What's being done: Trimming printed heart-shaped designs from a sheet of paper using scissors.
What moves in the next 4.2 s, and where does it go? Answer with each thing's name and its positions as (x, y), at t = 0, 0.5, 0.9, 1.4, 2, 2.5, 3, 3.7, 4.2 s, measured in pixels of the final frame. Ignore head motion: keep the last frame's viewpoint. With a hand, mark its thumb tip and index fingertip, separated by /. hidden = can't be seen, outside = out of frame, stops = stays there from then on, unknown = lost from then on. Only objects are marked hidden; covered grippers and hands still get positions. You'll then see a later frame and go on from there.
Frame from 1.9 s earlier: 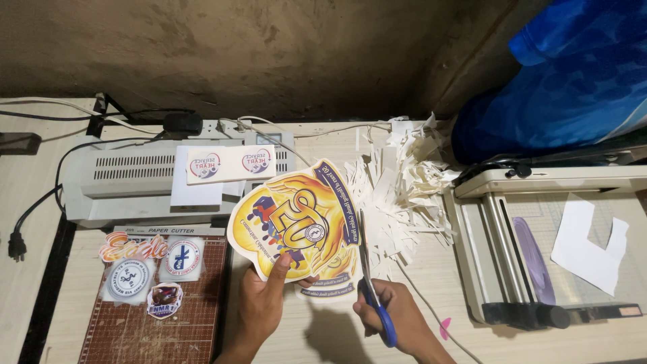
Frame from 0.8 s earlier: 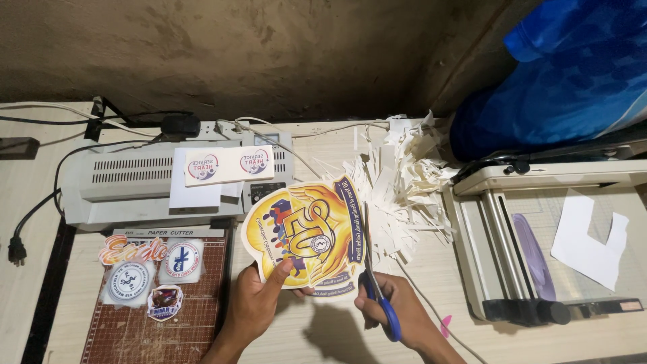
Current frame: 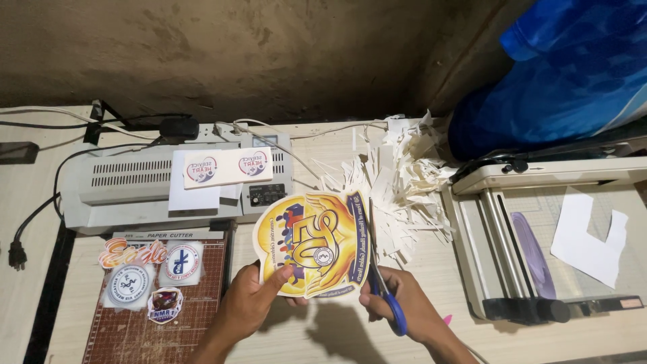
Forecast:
blue-handled scissors: (376, 271) (376, 268) (380, 265) (384, 266) (396, 259) (409, 228) (367, 269) (358, 290) (363, 292)
yellow heart-shaped paper print: (312, 245) (311, 246) (318, 256) (317, 257) (298, 240) (329, 228) (289, 211) (296, 218) (297, 219)
left hand: (288, 270)/(300, 273) (285, 269)/(297, 274) (287, 276)/(298, 285) (286, 276)/(298, 286) (267, 258)/(276, 259) (263, 227)/(285, 209) (325, 243)/(324, 227) (331, 251)/(331, 231) (330, 253)/(332, 232)
right hand: (359, 296)/(367, 299) (363, 293)/(376, 300) (365, 293)/(371, 295) (374, 291)/(383, 297) (382, 287)/(383, 288) (376, 250)/(378, 251) (349, 294)/(351, 286) (341, 323)/(346, 315) (350, 326)/(358, 320)

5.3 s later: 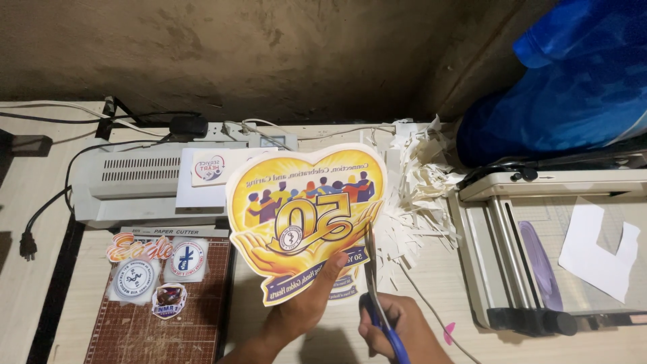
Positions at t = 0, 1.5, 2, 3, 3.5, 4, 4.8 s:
blue-handled scissors: (373, 294) (392, 307) (384, 300) (403, 297) (401, 303) (406, 290) (408, 282)
yellow heart-shaped paper print: (306, 220) (344, 212) (355, 216) (340, 239) (342, 250) (327, 240) (333, 238)
left hand: (343, 257)/(343, 233) (324, 252)/(331, 237) (331, 258)/(336, 253) (342, 286)/(349, 257) (349, 293)/(353, 261) (326, 283)/(339, 264) (321, 277)/(335, 265)
right hand: (360, 329)/(370, 333) (400, 356)/(410, 345) (386, 348)/(392, 336) (377, 307)/(377, 303) (372, 306)/(367, 298) (389, 313)/(400, 319) (386, 306)/(392, 305)

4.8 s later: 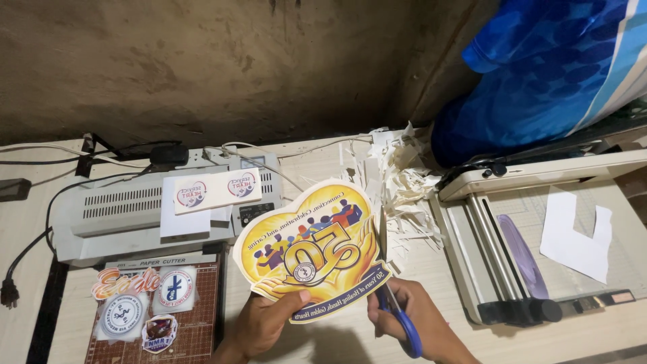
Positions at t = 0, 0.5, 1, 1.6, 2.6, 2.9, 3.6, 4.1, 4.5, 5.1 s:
blue-handled scissors: (388, 289) (385, 290) (394, 284) (395, 292) (396, 289) (395, 289) (390, 283) (393, 282) (397, 277) (367, 280)
yellow heart-shaped paper print: (312, 253) (312, 253) (307, 261) (308, 265) (314, 266) (322, 271) (313, 271) (306, 269) (305, 253) (337, 231)
left hand: (303, 292)/(317, 280) (303, 292)/(315, 276) (279, 292)/(295, 271) (273, 293)/(293, 267) (284, 298)/(300, 288) (298, 306)/(313, 292) (289, 304)/(305, 292) (277, 300)/(291, 298) (266, 292)/(286, 268) (285, 242)/(331, 232)
right hand: (369, 315)/(376, 314) (363, 306)/(373, 315) (382, 323)/(385, 311) (387, 334)/(393, 322) (388, 330)/(390, 320) (371, 316)/(361, 299) (371, 312)/(366, 306) (382, 316)/(394, 321) (386, 310)/(398, 317) (353, 304)/(361, 309)

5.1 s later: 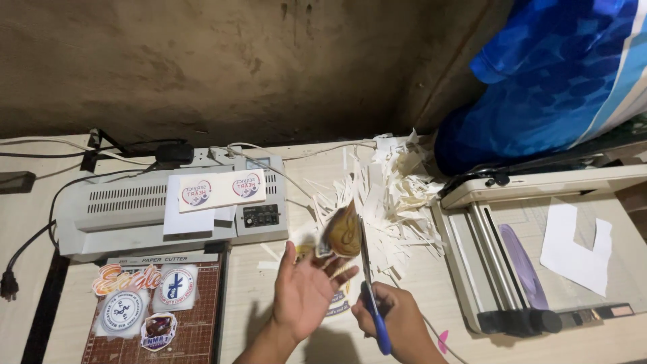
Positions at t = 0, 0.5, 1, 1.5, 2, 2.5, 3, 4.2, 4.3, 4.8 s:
blue-handled scissors: (368, 284) (380, 283) (369, 290) (380, 283) (380, 283) (389, 286) (393, 293) (403, 291) stops
yellow heart-shaped paper print: (340, 234) (318, 214) (302, 220) (315, 237) (310, 239) (299, 232) (304, 235) (307, 252) (307, 250) (316, 253)
left hand: (288, 243)/(334, 235) (317, 252)/(321, 241) (302, 257)/(304, 244) (310, 275)/(313, 259) (307, 276)/(309, 259) (293, 272)/(297, 254) (287, 269)/(294, 257) (285, 274)/(293, 260) (286, 275)/(294, 259) (288, 280)/(298, 265)
right hand: (353, 308)/(361, 313) (361, 307)/(369, 310) (353, 323)/(357, 317) (360, 311)/(364, 307) (362, 310)/(370, 314) (376, 314)/(387, 320) (383, 332)/(394, 331) (401, 329)/(415, 330) (397, 338)/(409, 332) (389, 337)/(400, 326)

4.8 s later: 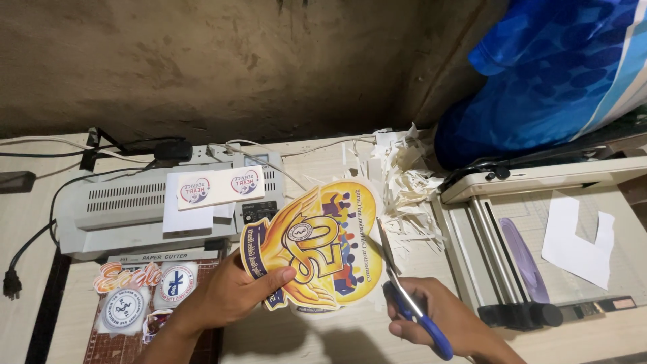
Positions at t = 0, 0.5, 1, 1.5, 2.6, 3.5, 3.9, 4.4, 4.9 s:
blue-handled scissors: (400, 289) (402, 288) (401, 287) (407, 298) (408, 298) (405, 278) (414, 278) (427, 278) (417, 269)
yellow heart-shaped paper print: (316, 247) (315, 247) (321, 256) (332, 256) (332, 261) (330, 272) (323, 276) (320, 282) (317, 281)
left hand: (288, 273)/(298, 259) (286, 272)/(296, 262) (293, 276)/(304, 263) (312, 286)/(323, 270) (311, 292)/(321, 279) (304, 296)/(316, 281) (297, 296)/(308, 278) (291, 296)/(301, 272) (290, 293)/(297, 288)
right hand: (390, 331)/(401, 320) (399, 324)/(417, 324) (400, 332)/(407, 322) (382, 320)/(374, 302) (386, 314)/(382, 311) (395, 313)/(385, 305) (412, 314)/(427, 318) (430, 315)/(444, 320) (424, 313)/(438, 309)

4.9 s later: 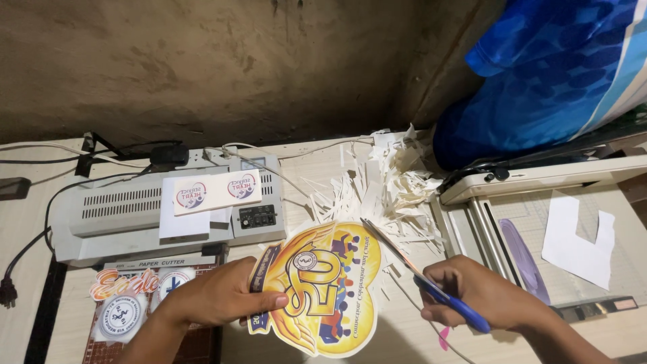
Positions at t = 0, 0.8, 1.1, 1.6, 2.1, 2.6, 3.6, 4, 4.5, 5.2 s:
blue-handled scissors: (417, 273) (424, 264) (437, 252) (441, 254) (436, 248) (387, 264) (375, 282) (373, 284) (368, 287) (319, 250)
yellow heart-shaped paper print: (314, 286) (312, 276) (332, 261) (347, 255) (348, 252) (332, 259) (217, 202) (224, 198) stops
left hand: (287, 300)/(295, 293) (282, 289)/(283, 291) (303, 272)/(306, 271) (324, 266)/(327, 263) (327, 264)/(330, 259) (322, 280)/(329, 273) (218, 228)/(227, 228) (221, 226)/(228, 225) (297, 320)/(292, 298) (294, 316)/(292, 300)
right hand: (424, 318)/(438, 314) (436, 299)/(463, 288) (447, 283)/(473, 278) (448, 284)/(469, 282) (437, 280)/(446, 280) (364, 274)/(365, 277) (363, 296)/(366, 300) (360, 298)/(362, 300) (356, 300)/(364, 306) (328, 269)/(328, 249)

